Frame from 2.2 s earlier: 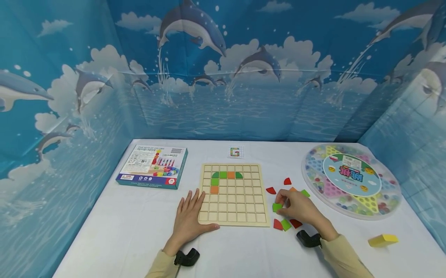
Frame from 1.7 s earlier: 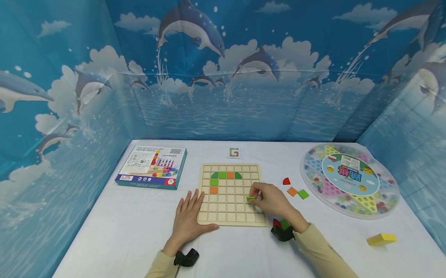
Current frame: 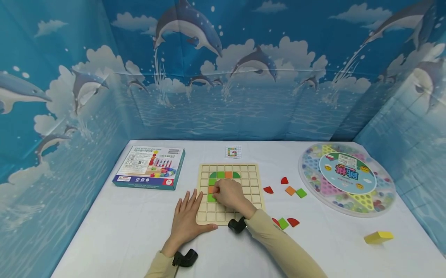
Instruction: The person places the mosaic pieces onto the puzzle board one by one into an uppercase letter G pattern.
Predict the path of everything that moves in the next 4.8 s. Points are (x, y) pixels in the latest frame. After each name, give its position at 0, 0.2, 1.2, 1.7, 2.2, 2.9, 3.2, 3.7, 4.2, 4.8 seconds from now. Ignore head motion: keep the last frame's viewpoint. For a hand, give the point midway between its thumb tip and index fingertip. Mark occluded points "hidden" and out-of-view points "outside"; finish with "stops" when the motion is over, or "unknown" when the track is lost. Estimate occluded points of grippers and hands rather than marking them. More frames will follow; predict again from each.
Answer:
red quarter-circle tile: (268, 190) (268, 190) (268, 190) (269, 190) (269, 193) (244, 197) (221, 203) (211, 206) stops
right hand: (220, 196) (220, 196) (271, 185) (279, 191) (278, 195) (252, 199) (229, 204) (219, 205) (220, 208) (262, 194)

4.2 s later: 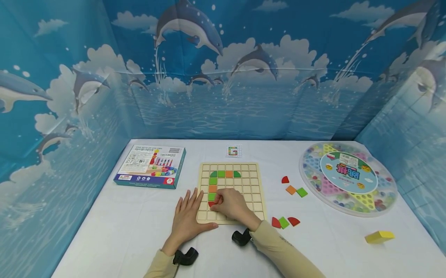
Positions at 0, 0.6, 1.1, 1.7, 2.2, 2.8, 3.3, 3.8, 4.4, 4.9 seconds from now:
green square tile: (302, 192) (302, 192) (301, 192) (299, 197) (292, 196) (233, 202) (220, 204) stops
right hand: (220, 207) (263, 194) (303, 194) (306, 199) (298, 199) (241, 203) (228, 203) (228, 204) (230, 205) (269, 192)

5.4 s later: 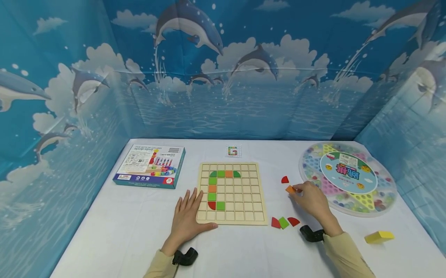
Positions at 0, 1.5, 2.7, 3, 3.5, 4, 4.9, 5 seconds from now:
orange square tile: (291, 189) (260, 200) (229, 206) stops
right hand: (298, 193) (266, 202) (237, 204) (238, 204) (248, 204) (292, 206) (297, 218) (297, 217)

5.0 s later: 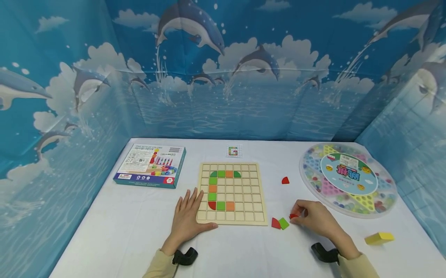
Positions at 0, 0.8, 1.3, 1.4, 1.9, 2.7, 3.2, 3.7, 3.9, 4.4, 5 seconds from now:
red quarter-circle tile: (294, 216) (252, 205) (239, 206) stops
green square tile: (284, 223) (284, 223) (284, 223) (284, 223) (284, 223) (284, 223) (284, 223) (289, 217) (285, 208) (252, 195) (239, 198)
right hand: (298, 218) (260, 207) (247, 206) (246, 206) (246, 205) (279, 198) (289, 222) (295, 218) (292, 209) (259, 196) (246, 197)

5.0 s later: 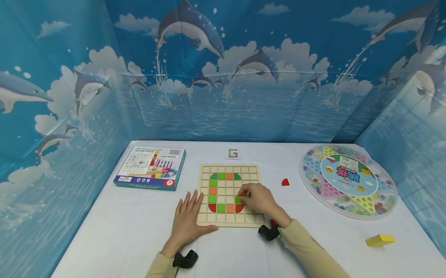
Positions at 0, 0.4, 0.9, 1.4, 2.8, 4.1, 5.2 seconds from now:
red quarter-circle tile: (285, 182) (285, 182) (285, 182) hidden (248, 189) (238, 191) (238, 191)
right hand: (246, 198) (246, 197) (247, 198) (280, 183) (253, 191) (246, 194) (281, 223)

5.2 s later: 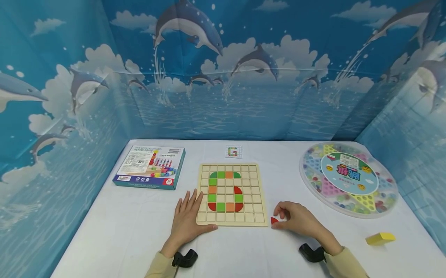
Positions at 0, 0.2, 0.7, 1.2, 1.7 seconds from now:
red quarter-circle tile: (274, 221) (276, 219) (278, 220) (248, 189) (231, 189)
right hand: (282, 222) (282, 221) (283, 220) (253, 191) (236, 188)

